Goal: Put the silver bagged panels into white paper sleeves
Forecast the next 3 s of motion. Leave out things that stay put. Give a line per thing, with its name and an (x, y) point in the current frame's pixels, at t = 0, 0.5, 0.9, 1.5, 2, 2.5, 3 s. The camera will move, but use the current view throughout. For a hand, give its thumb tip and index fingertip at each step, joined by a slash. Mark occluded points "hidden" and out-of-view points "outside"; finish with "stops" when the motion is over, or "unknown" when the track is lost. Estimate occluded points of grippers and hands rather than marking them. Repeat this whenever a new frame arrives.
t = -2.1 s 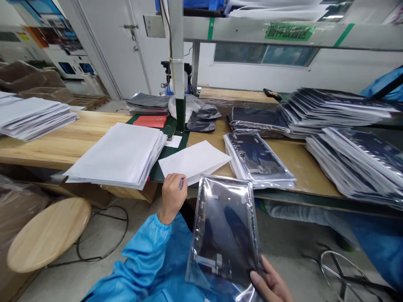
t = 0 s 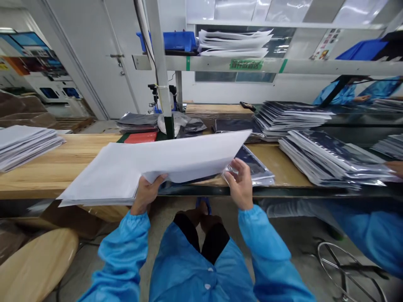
white paper sleeve: (188, 157) (190, 171) (192, 170) (192, 175) (178, 157) (114, 173) (121, 173)
left hand: (167, 175)/(163, 170) (171, 184)/(167, 181) (172, 180)/(169, 175) (173, 187)/(173, 193) (164, 184)/(172, 188) (134, 197)/(140, 201) unknown
right hand: (223, 173)/(229, 163) (222, 178)/(220, 176) (215, 174)/(214, 174) (212, 179)/(215, 183) (216, 180)/(213, 181) (212, 183)/(209, 183) (191, 180)/(189, 178)

